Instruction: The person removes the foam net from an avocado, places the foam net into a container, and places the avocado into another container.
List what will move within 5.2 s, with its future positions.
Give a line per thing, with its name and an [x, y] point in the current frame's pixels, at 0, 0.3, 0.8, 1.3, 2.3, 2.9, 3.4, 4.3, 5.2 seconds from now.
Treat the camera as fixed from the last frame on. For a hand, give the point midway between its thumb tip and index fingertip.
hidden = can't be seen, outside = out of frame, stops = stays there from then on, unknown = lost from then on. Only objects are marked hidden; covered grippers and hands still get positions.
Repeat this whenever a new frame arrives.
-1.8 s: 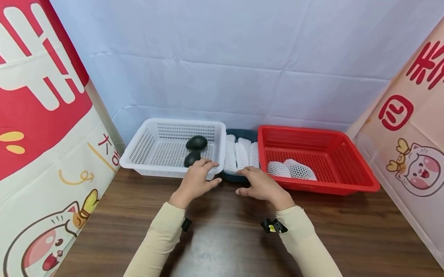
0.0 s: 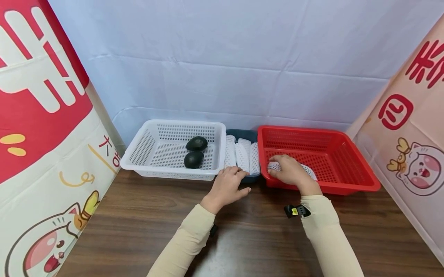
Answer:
dark green avocado: [276, 168] [276, 168] [276, 168] [276, 168] [273, 169] [273, 168] [273, 166] [282, 158] [280, 157]
white foam net sleeve: [275, 167] [275, 167] [275, 167] [275, 167] [272, 168] [272, 167] [272, 166] [280, 157] [279, 156]
left hand: [254, 181] [257, 181] [263, 180] [267, 180] [270, 180] [271, 177] [272, 177] [259, 171] [258, 175]
right hand: [274, 166] [276, 166] [277, 165] [278, 165] [274, 168] [274, 167] [275, 166] [281, 156] [281, 159]

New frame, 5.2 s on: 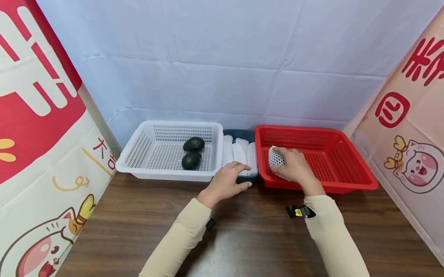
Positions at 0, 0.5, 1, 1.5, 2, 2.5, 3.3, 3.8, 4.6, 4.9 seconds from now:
dark green avocado: [278, 159] [277, 161] [271, 166] [267, 175] [260, 182] [250, 190] [243, 196] [241, 198] [238, 203] [239, 203]
white foam net sleeve: [277, 158] [276, 160] [269, 165] [267, 174] [259, 182] [249, 190] [242, 196] [240, 198] [237, 203] [238, 203]
left hand: [256, 176] [252, 176] [245, 175] [242, 179] [239, 186] [236, 187] [239, 194] [237, 197] [233, 202] [232, 202]
right hand: [279, 159] [277, 160] [276, 164] [273, 172] [267, 181] [258, 188] [251, 194] [248, 195] [248, 200] [249, 200]

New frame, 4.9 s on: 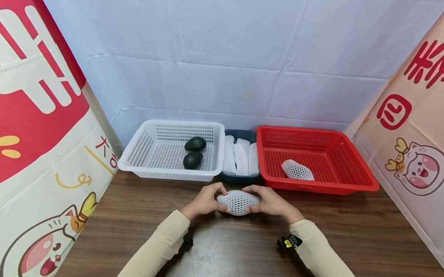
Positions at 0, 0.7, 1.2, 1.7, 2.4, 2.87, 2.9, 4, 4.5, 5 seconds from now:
right hand: [249, 200] [262, 202] [267, 206] [263, 202] [261, 207] [259, 208] [259, 208] [260, 207] [258, 209] [256, 208]

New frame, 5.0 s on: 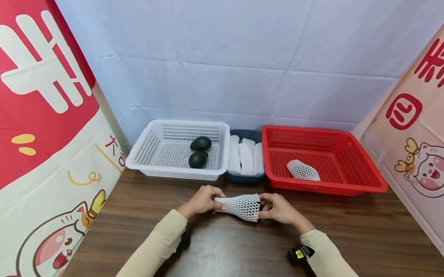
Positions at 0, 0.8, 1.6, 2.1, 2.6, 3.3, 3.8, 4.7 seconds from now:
left hand: [230, 205] [233, 203] [245, 205] [245, 205] [241, 204] [238, 204] [241, 204] [248, 206]

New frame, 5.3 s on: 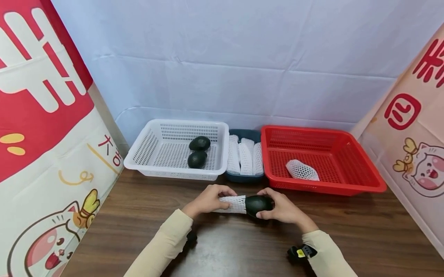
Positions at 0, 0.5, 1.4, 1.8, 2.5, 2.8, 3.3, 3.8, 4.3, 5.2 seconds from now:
dark green avocado: [259, 205] [265, 203] [267, 203] [273, 202] [286, 201] [290, 202] [299, 203] [306, 204] [311, 210] [303, 210]
white foam net sleeve: [232, 205] [224, 202] [227, 198] [230, 194] [238, 182] [240, 171] [241, 163] [245, 157] [249, 153] [252, 154]
left hand: [238, 201] [231, 199] [233, 195] [234, 191] [241, 177] [241, 170] [244, 162] [248, 157] [254, 153] [248, 162]
right hand: [262, 204] [269, 201] [271, 200] [278, 200] [291, 198] [296, 200] [305, 200] [312, 201] [316, 206] [309, 206]

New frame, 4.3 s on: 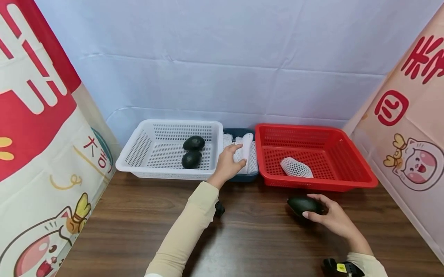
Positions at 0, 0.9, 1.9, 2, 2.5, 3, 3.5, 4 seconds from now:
dark green avocado: [305, 207] [298, 208] [277, 198] [275, 198] [269, 196] [256, 193] [248, 194] [241, 195]
left hand: [249, 152] [243, 161] [240, 182] [240, 184] [240, 188] [244, 189] stops
right hand: [311, 203] [303, 203] [282, 197] [281, 196] [274, 194] [262, 191] [254, 192] [248, 194]

